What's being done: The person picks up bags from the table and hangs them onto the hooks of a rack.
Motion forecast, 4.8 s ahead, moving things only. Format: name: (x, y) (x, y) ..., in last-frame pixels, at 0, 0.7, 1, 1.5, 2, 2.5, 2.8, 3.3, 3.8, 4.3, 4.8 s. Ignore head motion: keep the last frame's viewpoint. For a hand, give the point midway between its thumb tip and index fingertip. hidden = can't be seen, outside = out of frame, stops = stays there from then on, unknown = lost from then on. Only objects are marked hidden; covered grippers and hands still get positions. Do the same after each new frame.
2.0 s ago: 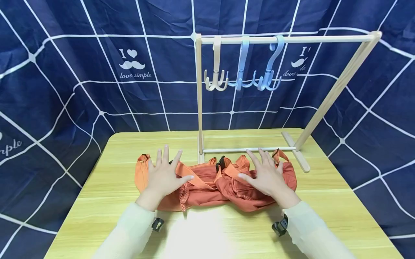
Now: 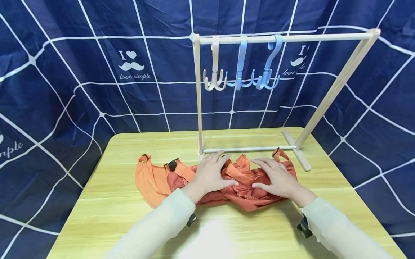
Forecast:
left hand: (240, 169) (253, 171) (257, 173) (258, 175) (258, 178) (256, 183) (256, 180) (255, 171) (253, 160) (253, 148) (259, 137)
right hand: (259, 173) (264, 175) (264, 177) (265, 178) (267, 184) (269, 183) (270, 179) (273, 169) (273, 157) (272, 148) (277, 133)

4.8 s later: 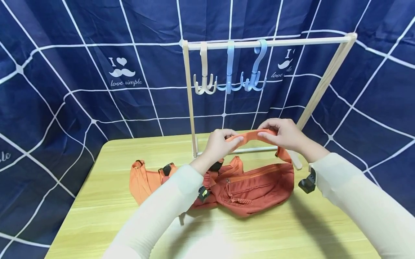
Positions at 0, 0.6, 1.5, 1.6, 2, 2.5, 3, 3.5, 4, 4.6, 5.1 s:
rust-red waist bag with orange strap: (253, 189) (254, 190) (260, 173) (261, 170) (263, 160) (263, 152) (261, 147) stops
left hand: (249, 138) (253, 129) (266, 110) (266, 108) (267, 96) (265, 83) (262, 81) (261, 80) (263, 86) (263, 92) (261, 96)
right hand: (266, 133) (273, 121) (284, 96) (285, 94) (286, 82) (285, 70) (277, 68) (276, 66) (276, 72) (276, 77) (280, 80)

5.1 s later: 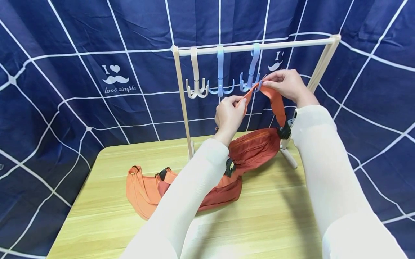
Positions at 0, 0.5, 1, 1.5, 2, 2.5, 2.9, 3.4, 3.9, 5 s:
rust-red waist bag with orange strap: (254, 148) (253, 149) (250, 150) (243, 149) stops
rust-red waist bag with braided zipper pull: (215, 194) (215, 194) (215, 194) (215, 194) (215, 194) (215, 194) (215, 194) (215, 194) (215, 194) (188, 189)
left hand: (252, 98) (250, 101) (247, 106) (245, 120) (234, 135) (221, 148) (218, 162) (212, 173) (211, 179) (205, 182)
right hand: (270, 82) (276, 84) (281, 87) (276, 99) (270, 118) (252, 140) (237, 152) (224, 167) (214, 175) (218, 178)

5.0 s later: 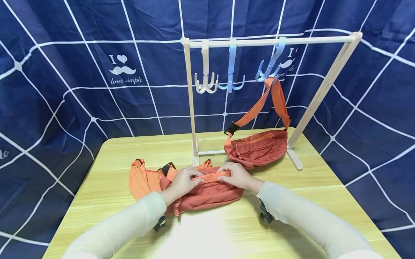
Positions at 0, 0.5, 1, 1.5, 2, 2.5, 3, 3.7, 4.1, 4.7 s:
rust-red waist bag with braided zipper pull: (203, 192) (203, 194) (202, 198) (196, 202) (188, 205) (178, 206) (170, 210) (178, 195) (192, 182) (216, 171)
left hand: (210, 180) (210, 179) (207, 173) (201, 160) (194, 145) (185, 133) (175, 123) (179, 106) (192, 96) (212, 84)
right hand: (223, 177) (224, 178) (223, 173) (216, 162) (209, 150) (200, 140) (191, 131) (196, 112) (209, 102) (229, 86)

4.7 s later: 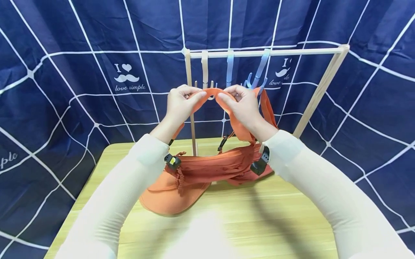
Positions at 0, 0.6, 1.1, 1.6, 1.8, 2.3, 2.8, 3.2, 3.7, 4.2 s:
rust-red waist bag with braided zipper pull: (213, 166) (227, 157) (234, 156) (237, 158) (238, 159) (240, 160) (239, 161) (236, 162) stops
left hand: (211, 91) (224, 84) (228, 83) (231, 90) (233, 92) (237, 98) (238, 106) (234, 112) (226, 123) (213, 136)
right hand: (226, 93) (239, 82) (243, 80) (246, 87) (247, 89) (250, 91) (255, 96) (258, 100) (263, 108) (254, 119)

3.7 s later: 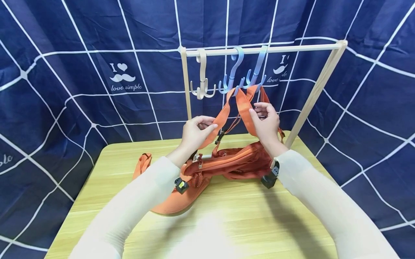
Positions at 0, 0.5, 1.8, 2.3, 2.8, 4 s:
left hand: (222, 122) (210, 135) (171, 157) (160, 166) (154, 171) (156, 182)
right hand: (260, 106) (250, 117) (207, 149) (187, 166) (171, 183) (163, 189)

